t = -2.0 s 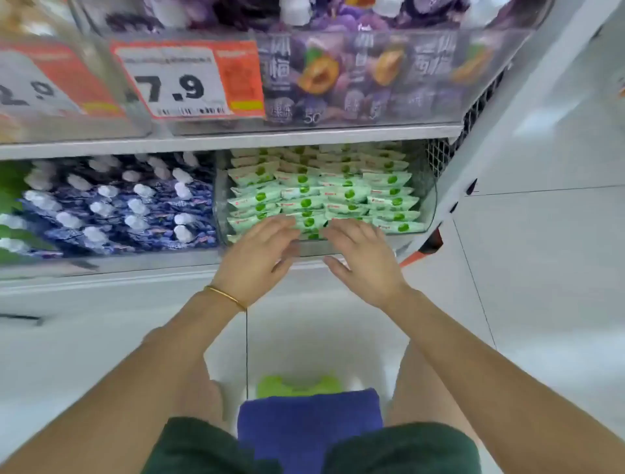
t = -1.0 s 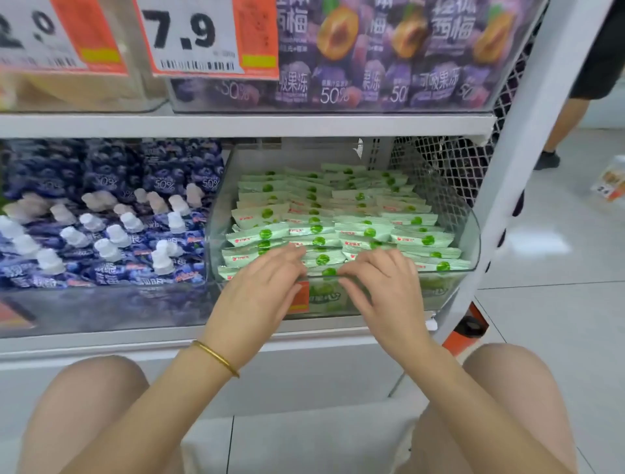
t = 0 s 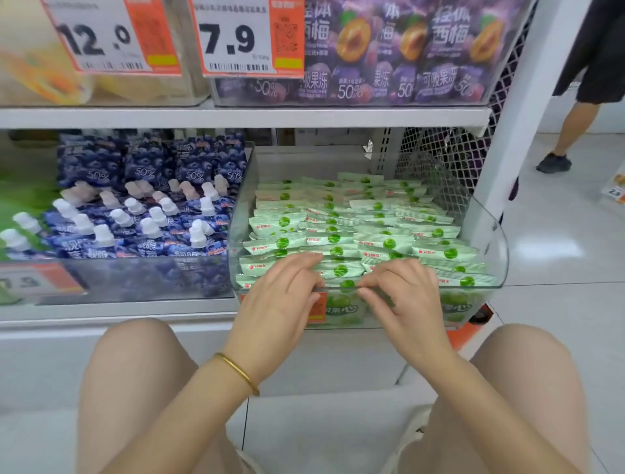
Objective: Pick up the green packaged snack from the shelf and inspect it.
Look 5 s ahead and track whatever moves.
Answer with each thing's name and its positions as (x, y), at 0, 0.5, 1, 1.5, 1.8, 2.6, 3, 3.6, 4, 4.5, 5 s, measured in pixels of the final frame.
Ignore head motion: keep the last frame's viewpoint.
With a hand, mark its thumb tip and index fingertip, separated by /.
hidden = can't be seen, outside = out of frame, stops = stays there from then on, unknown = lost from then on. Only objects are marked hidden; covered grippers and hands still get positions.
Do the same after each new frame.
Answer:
green apple candy packet: (252, 283) (252, 283) (276, 268) (283, 215) (285, 218) (273, 194) (287, 199) (288, 201) (295, 197) (301, 194) (284, 190)
left hand: (316, 293)/(318, 289) (252, 261)/(260, 253) (259, 256)/(259, 235) (262, 183)/(247, 158) (262, 185)/(238, 173) (267, 193)/(270, 178) (283, 230)/(277, 180) (280, 222)/(272, 178) (284, 234)/(272, 170) (286, 230)/(277, 167) (302, 220)/(280, 166)
right hand: (359, 284)/(357, 285) (281, 265)/(282, 263) (271, 242)/(273, 247) (294, 181)/(298, 208) (296, 182)/(311, 207) (298, 165)/(291, 163) (298, 172)/(288, 182) (295, 167)/(296, 195) (308, 172)/(297, 191) (317, 174)/(303, 184) (311, 180)/(303, 172)

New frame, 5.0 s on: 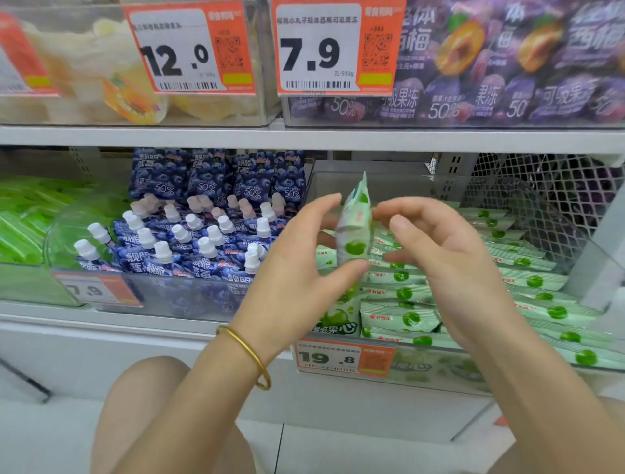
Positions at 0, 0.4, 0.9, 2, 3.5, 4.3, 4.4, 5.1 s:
green apple candy packet: (355, 225) (345, 262) (333, 313) (330, 325) stops
green apple candy packet: (338, 316) (338, 316) hidden (328, 292) (346, 207) (352, 223) stops
left hand: (375, 262)/(353, 196) (323, 270)/(342, 223) (322, 301)/(319, 288) (328, 304)/(325, 237) (338, 230)/(342, 191) (342, 265)/(343, 189) (343, 265)/(343, 189) (338, 264)/(336, 188)
right hand: (390, 216)/(381, 206) (361, 250)/(363, 220) (336, 307)/(344, 296) (330, 268)/(335, 272) (370, 214)/(374, 204) (372, 205)/(368, 206) (373, 206)/(368, 207) (372, 204)/(367, 200)

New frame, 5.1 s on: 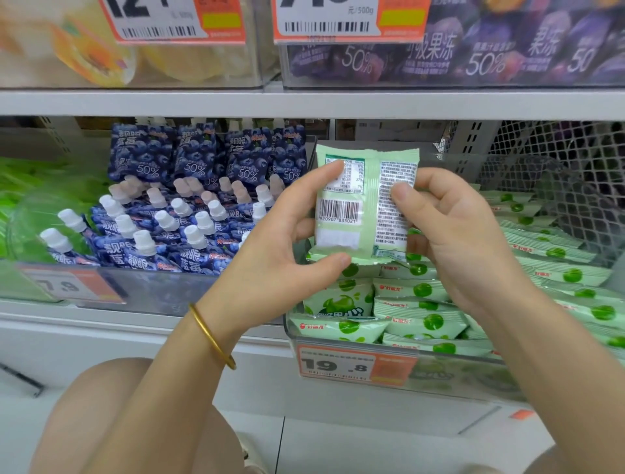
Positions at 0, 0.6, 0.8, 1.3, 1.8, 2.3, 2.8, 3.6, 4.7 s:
green apple candy packet: (364, 204) (373, 196) (369, 189) (349, 217) (355, 250) (342, 281) (333, 311) (337, 304) (337, 304)
green apple candy packet: (340, 298) (340, 298) (340, 298) (340, 298) (340, 298) hidden hidden (333, 286) (365, 200)
left hand: (349, 258)/(347, 164) (376, 244)/(348, 161) (382, 249)/(354, 157) (334, 245)/(345, 199) (343, 273)/(341, 223) (330, 270)/(323, 245) (328, 292)/(319, 295) (323, 285)/(336, 225) (347, 212)/(333, 161)
right hand: (391, 185)/(384, 180) (375, 208)/(404, 145) (381, 208)/(399, 158) (371, 227)/(371, 192) (373, 251)/(377, 236) (357, 275)/(368, 264) (336, 292)/(340, 290) (332, 268)/(339, 270) (388, 191)/(381, 198)

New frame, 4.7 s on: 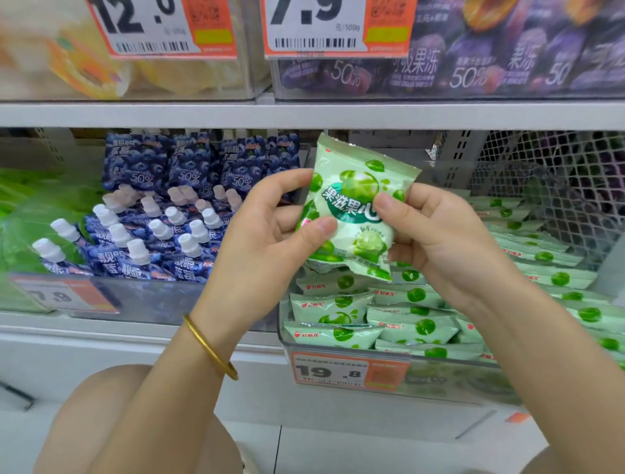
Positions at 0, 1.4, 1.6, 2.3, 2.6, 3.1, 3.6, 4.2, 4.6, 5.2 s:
green apple candy packet: (355, 208) (356, 204) (354, 205) (357, 205) (356, 205) (355, 202) (355, 204) (359, 198) (343, 193) (368, 216)
left hand: (338, 220)/(324, 170) (338, 250)/(316, 156) (332, 249)/(316, 158) (322, 238)/(318, 156) (324, 250)/(335, 168) (323, 253)/(332, 168) (325, 254)/(332, 168) (324, 247)/(335, 165) (371, 237)/(353, 176) (318, 235)/(309, 213)
right hand: (378, 199)/(372, 206) (385, 198)/(369, 201) (383, 197)/(366, 200) (390, 195)/(376, 191) (395, 191)/(375, 189) (396, 190)/(372, 193) (396, 189)/(377, 203) (394, 191)/(378, 189) (383, 202)/(356, 181) (385, 212)/(391, 199)

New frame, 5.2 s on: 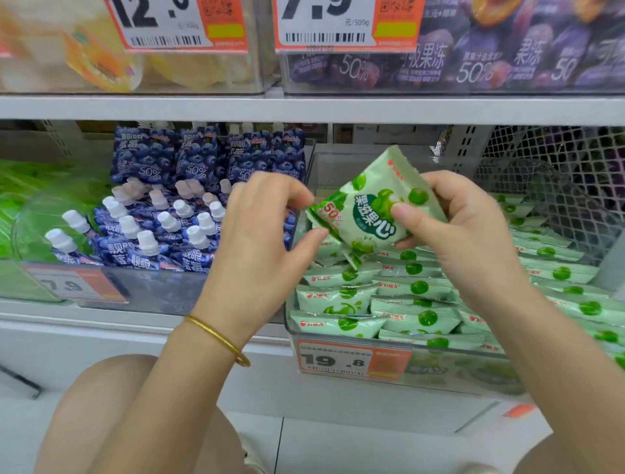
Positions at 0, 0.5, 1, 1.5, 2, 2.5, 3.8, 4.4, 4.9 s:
green apple candy packet: (375, 207) (359, 247) (338, 275) (338, 280) stops
green apple candy packet: (340, 277) (340, 277) (340, 277) (340, 277) (340, 277) (340, 266) (368, 223) (348, 200) (359, 198)
left hand: (324, 227)/(316, 206) (313, 289)/(311, 291) (321, 297)/(315, 298) (329, 270)/(334, 247) (334, 273)/(326, 273) (333, 278)/(331, 282) (355, 205)/(356, 183) (346, 201)/(321, 145) (346, 250)/(351, 164)
right hand: (390, 206)/(396, 192) (368, 237)/(361, 226) (334, 263)/(322, 254) (333, 277)/(337, 261) (345, 258)/(342, 253) (325, 259)/(338, 246) (388, 191)/(396, 177) (410, 163)/(363, 180) (381, 191)/(363, 179)

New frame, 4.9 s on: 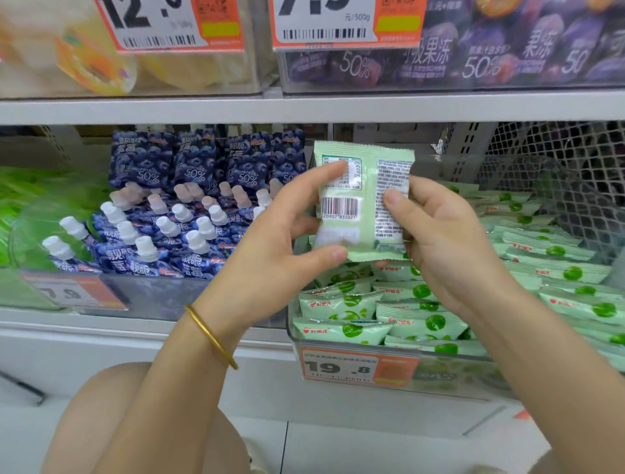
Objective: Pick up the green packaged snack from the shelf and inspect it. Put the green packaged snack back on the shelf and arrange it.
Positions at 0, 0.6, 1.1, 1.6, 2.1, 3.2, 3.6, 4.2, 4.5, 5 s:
green apple candy packet: (362, 200) (363, 202) (365, 196) (345, 185) (358, 222) (339, 272) (344, 275) stops
green apple candy packet: hidden hidden hidden hidden hidden hidden (335, 252) (342, 255) (351, 223) (352, 208)
left hand: (349, 254)/(354, 165) (351, 254)/(355, 155) (345, 233)/(344, 170) (325, 213)/(352, 184) (320, 230)/(327, 182) (323, 250)/(329, 251) (313, 247)/(331, 247) (309, 247)/(326, 257) (311, 250)/(332, 254) (365, 225)/(348, 182)
right hand: (385, 192)/(365, 180) (389, 190)/(365, 185) (378, 187)/(374, 157) (374, 201)/(405, 129) (372, 229)/(374, 218) (338, 273)/(344, 256) (341, 265)/(338, 257) (335, 233)/(337, 236) (364, 185)/(362, 189) (379, 177)/(371, 173)

